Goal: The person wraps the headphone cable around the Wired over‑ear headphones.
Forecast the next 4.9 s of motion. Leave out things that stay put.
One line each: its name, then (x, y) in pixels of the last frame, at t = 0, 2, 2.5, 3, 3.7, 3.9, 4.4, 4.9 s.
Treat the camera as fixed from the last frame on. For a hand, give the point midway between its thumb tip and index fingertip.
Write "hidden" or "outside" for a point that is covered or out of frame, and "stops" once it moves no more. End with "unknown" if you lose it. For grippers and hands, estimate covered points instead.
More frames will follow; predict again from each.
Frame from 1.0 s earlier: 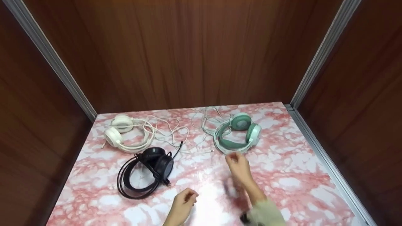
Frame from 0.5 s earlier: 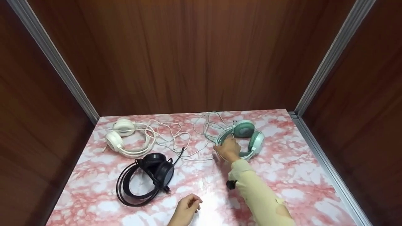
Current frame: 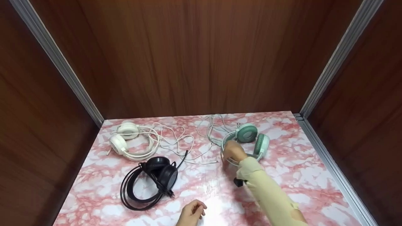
mint green headphones: (246, 143) (231, 143) (223, 139) (256, 118) (251, 141) (247, 151) (237, 180) (235, 139)
left hand: (208, 205) (203, 147) (229, 163) (216, 186) (182, 162) (181, 150) (196, 143) unknown
right hand: (231, 152) (269, 139) (261, 140) (284, 125) (275, 131) (269, 138) (265, 153) (278, 138)

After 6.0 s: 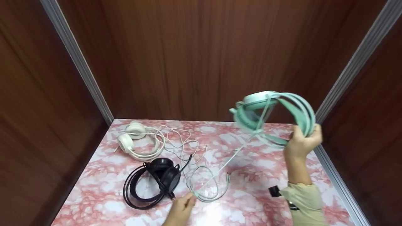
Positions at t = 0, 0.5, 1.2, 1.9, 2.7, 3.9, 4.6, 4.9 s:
mint green headphones: (271, 118) (269, 128) (244, 189) (246, 145) (278, 124) (252, 159) (241, 188) (239, 157)
left hand: (198, 198) (185, 164) (189, 133) (221, 172) (206, 199) (178, 135) (191, 138) (211, 161)
right hand: (301, 124) (290, 126) (259, 163) (290, 147) (306, 129) (272, 144) (268, 158) (279, 150)

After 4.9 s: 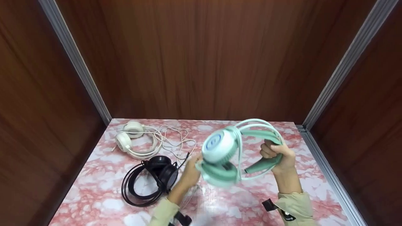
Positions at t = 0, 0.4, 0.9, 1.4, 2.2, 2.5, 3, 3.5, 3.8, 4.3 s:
mint green headphones: (236, 153) (235, 143) (249, 130) (261, 125) (245, 146) (230, 173) (227, 190) (227, 158) (230, 153) (235, 158)
left hand: (208, 157) (214, 171) (208, 181) (207, 186) (192, 151) (196, 130) (207, 149) (214, 165) (215, 164) (223, 165)
right hand: (274, 144) (275, 143) (282, 135) (289, 131) (268, 138) (252, 156) (257, 171) (266, 162) (262, 164) (253, 173)

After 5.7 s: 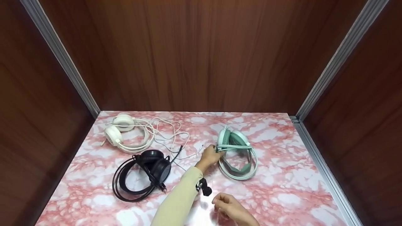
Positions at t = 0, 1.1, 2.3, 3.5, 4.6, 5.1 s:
white headphones: (128, 132) (128, 132) hidden (125, 138) (172, 142) (188, 148)
left hand: (223, 148) (168, 168) unknown
right hand: (216, 201) (216, 197) (213, 193) (216, 204) (226, 175) unknown

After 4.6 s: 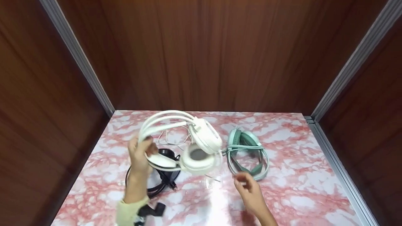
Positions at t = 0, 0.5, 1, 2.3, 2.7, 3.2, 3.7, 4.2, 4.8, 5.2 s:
white headphones: (183, 142) (199, 148) (208, 142) (157, 135) (186, 141) (209, 168) (217, 164) (203, 139) (184, 143) (170, 141)
left hand: (155, 136) (169, 150) (181, 153) (152, 146) (177, 145) (191, 151) (177, 153) (170, 137) (163, 145) (152, 144)

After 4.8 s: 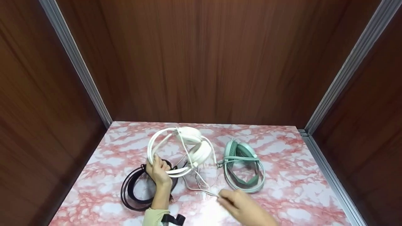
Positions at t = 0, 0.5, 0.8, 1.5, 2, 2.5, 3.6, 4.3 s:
white headphones: (181, 151) (168, 149) (152, 148) (186, 173) (204, 177) (187, 131) (147, 143) (174, 162)
left hand: (160, 155) (150, 154) (140, 155) (171, 160) (165, 163) (155, 142) (132, 150) (162, 154)
right hand: (223, 199) (251, 199) (273, 191) (260, 104) (243, 111) (218, 153) (257, 151) (256, 118)

